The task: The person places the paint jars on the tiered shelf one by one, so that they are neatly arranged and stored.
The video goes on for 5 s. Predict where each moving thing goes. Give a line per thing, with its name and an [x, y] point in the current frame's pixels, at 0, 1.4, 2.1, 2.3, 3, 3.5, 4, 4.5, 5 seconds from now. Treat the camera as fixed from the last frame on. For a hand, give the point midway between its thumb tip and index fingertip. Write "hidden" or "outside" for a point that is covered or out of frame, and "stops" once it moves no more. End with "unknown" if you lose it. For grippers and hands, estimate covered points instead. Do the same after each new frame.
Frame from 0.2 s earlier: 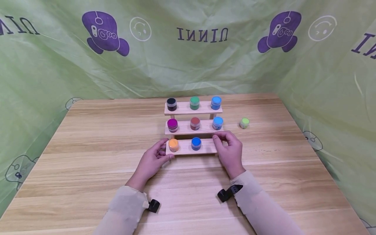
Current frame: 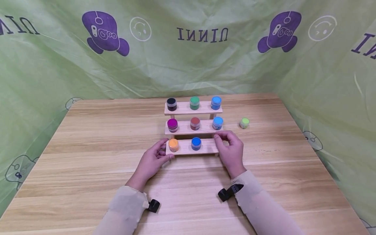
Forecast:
right hand: [216, 135] [234, 130] [239, 128] [240, 127] [245, 126] [248, 124] [248, 121] stops

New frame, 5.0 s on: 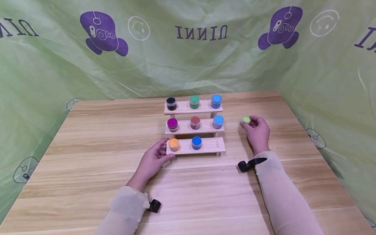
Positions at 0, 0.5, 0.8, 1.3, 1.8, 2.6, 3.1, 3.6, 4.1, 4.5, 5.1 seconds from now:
light green paint jar: [246, 121] [246, 121] [245, 122] [243, 123] [240, 127] [239, 130] [235, 133] [230, 137] [225, 139] [222, 140] [220, 141]
right hand: [247, 119] [247, 119] [246, 119] [244, 121] [241, 124] [240, 128] [237, 131] [230, 136] [226, 138] [222, 140] [220, 141]

